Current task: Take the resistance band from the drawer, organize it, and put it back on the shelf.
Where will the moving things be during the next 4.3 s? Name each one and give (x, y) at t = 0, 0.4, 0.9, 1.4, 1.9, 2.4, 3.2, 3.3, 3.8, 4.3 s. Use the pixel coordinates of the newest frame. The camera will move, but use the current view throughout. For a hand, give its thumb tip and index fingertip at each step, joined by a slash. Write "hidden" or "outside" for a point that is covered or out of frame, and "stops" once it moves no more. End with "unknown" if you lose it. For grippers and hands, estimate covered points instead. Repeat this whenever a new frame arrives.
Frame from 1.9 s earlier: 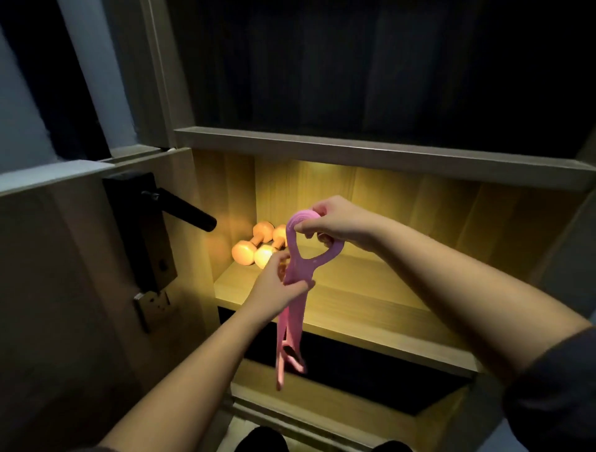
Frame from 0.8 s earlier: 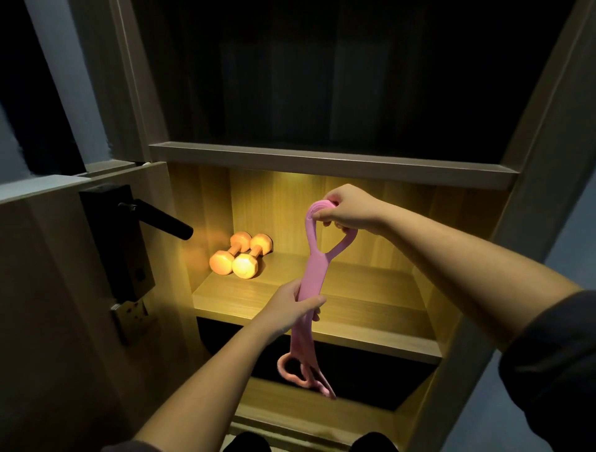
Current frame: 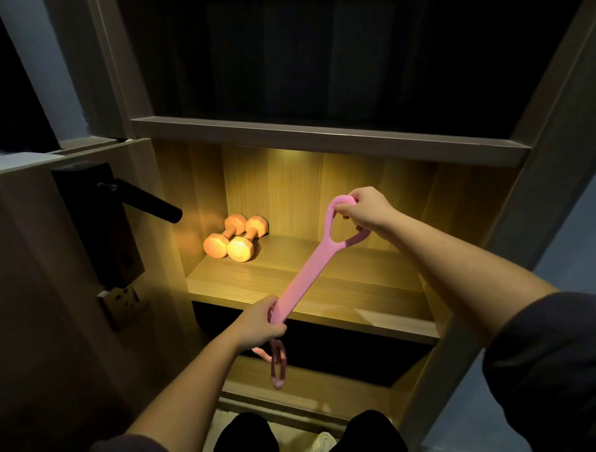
pink flat resistance bands with heart-shaped handles: (304, 280) (301, 292) (288, 298) (289, 286) (293, 280) (303, 268) (310, 280) (304, 281) (303, 293) (307, 274)
left hand: (287, 329)/(284, 313) (280, 337)/(276, 319) (296, 308)/(291, 294) (278, 318)/(269, 292) (275, 319)/(276, 308) (302, 329)/(289, 311) (261, 293)/(261, 294) (255, 284)/(256, 288) (220, 301)/(222, 305) (225, 277)/(226, 277)
right hand: (334, 205)/(340, 212) (331, 217)/(333, 208) (308, 320)/(307, 309) (310, 269)/(310, 266) (306, 264)/(309, 261) (311, 250)/(311, 250) (346, 272)/(342, 275) (340, 287)/(339, 280) (380, 275)/(382, 283) (384, 263)/(380, 263)

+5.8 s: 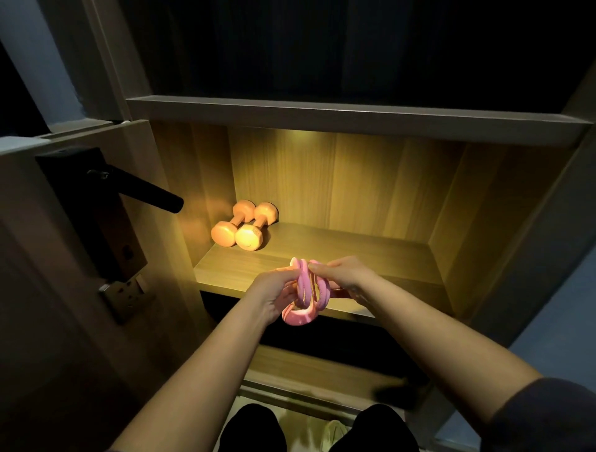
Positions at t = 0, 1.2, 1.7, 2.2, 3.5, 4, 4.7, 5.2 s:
pink flat resistance bands with heart-shaped handles: (305, 296) (304, 299) (301, 313) (287, 298) (280, 236) stops
left hand: (305, 276)/(307, 276) (299, 280)/(297, 277) (302, 284)/(296, 272) (285, 263)/(283, 270) (275, 253)/(266, 245) (280, 242)/(267, 236) (276, 246)/(266, 243) (275, 249)/(267, 245)
right hand: (304, 267)/(315, 281) (304, 273)/(308, 276) (308, 290)/(299, 277) (298, 263)/(293, 272) (295, 216)/(291, 226) (294, 217)/(296, 227) (295, 228)/(299, 227) (296, 226)/(300, 226)

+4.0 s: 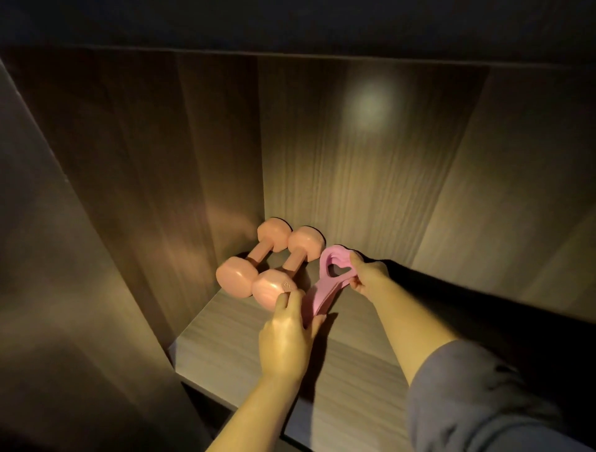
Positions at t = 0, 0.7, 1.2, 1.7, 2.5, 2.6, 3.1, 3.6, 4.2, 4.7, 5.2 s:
pink flat resistance bands with heart-shaped handles: (326, 283) (325, 285) (324, 285) (321, 287) (328, 295) (328, 295) (328, 295) (328, 295) (328, 295) hidden hidden
left hand: (326, 313)/(304, 295) (318, 317)/(302, 307) (316, 322)/(303, 314) (314, 324)/(300, 317) (315, 392)/(284, 343) outside/(292, 383) outside outside unknown
right hand: (350, 255)/(350, 269) (349, 271)/(355, 269) (352, 269)/(357, 266) (345, 269)/(349, 257) (377, 363)/(379, 318) (399, 439)/(400, 375) outside outside unknown

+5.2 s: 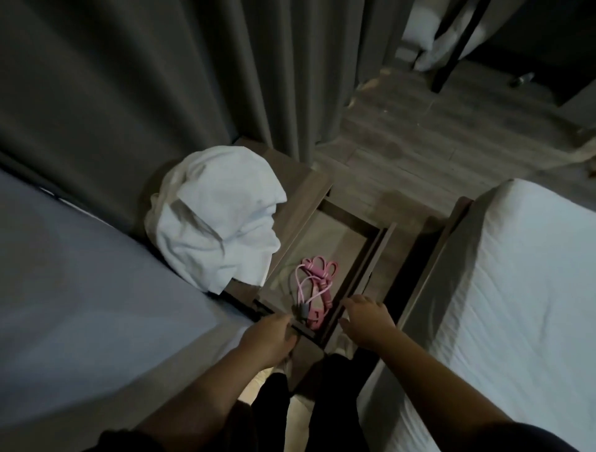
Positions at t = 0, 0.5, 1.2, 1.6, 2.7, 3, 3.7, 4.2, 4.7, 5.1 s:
folded pink loop band with label: (322, 282) (322, 282) (320, 282) (319, 289) (377, 280) (372, 278) (346, 261) (340, 261) (324, 250) (313, 243)
pink tube expander with foam grips: (307, 296) (311, 294) (291, 313) (289, 321) (294, 317) (277, 330) (270, 326) (274, 329) (279, 344) (271, 335)
wooden nightstand drawer: (328, 266) (328, 266) (328, 266) (328, 266) (328, 266) (326, 270) (308, 254) (310, 252) (305, 246) (303, 239)
left hand: (296, 333)/(291, 325) (317, 292)/(301, 282) (286, 282)/(284, 289) (282, 296)/(281, 300) (295, 287)/(297, 294) (283, 302)/(285, 311) (278, 297)/(278, 305) (283, 303)/(285, 308) (292, 319)/(292, 330) (279, 313)/(279, 316)
right hand: (338, 316)/(338, 297) (329, 273)/(330, 265) (327, 275)/(330, 276) (308, 293)/(327, 293) (369, 275)/(369, 275) (365, 273)/(363, 273) (336, 255)/(339, 253) (331, 257)/(332, 256) (315, 245)/(317, 246) (305, 238)/(308, 239)

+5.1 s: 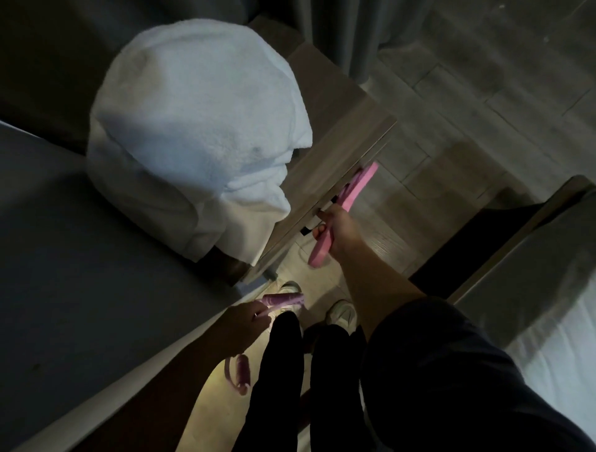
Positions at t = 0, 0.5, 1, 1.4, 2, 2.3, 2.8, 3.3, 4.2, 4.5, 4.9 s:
folded pink loop band with label: (339, 214) (327, 210) (353, 231) (364, 281) outside hidden hidden outside outside outside outside
pink tube expander with foam grips: (256, 328) (245, 317) (251, 322) (258, 369) outside outside outside outside outside outside outside
left hand: (268, 313)/(265, 322) (253, 301)/(248, 312) (256, 306)/(253, 314) (266, 336)/(262, 356) outside outside outside outside outside outside outside
right hand: (328, 210)/(332, 213) (314, 208)/(316, 206) (335, 235)/(343, 233) (345, 287)/(344, 284) outside outside outside outside outside outside outside

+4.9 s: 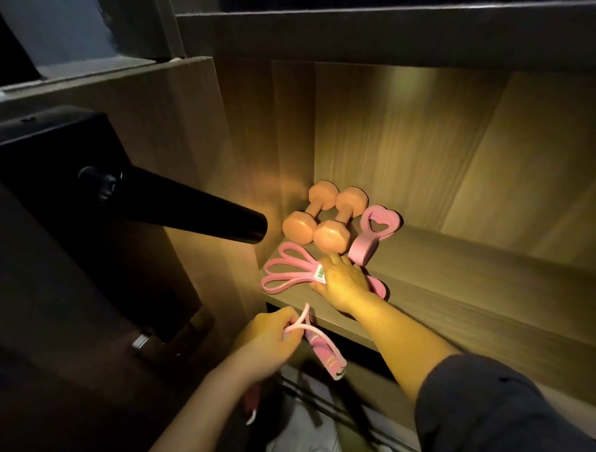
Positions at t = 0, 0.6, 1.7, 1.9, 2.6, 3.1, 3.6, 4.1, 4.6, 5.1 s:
folded pink loop band with label: (319, 273) (316, 272) (327, 276) (320, 274) (343, 313) stops
pink tube expander with foam grips: (289, 343) (282, 335) (282, 336) (282, 335) (307, 358) (343, 379) (353, 406) (379, 405) (399, 414) (382, 397)
left hand: (302, 327)/(298, 337) (296, 314)/(289, 322) (293, 320)/(283, 329) (294, 320)/(287, 327) (327, 345)/(313, 349) (361, 394)/(369, 389) (377, 393)/(382, 392) (368, 421)/(366, 393) outside/(375, 427) (342, 409)/(343, 397)
right hand: (312, 281)/(321, 260) (314, 277)/(319, 261) (343, 291)/(347, 275) (333, 286)/(338, 276) (354, 357)/(352, 299) (379, 391)/(382, 375) (341, 430)/(310, 427) (396, 403)/(385, 364) (424, 433)/(424, 425) (423, 413)/(438, 420)

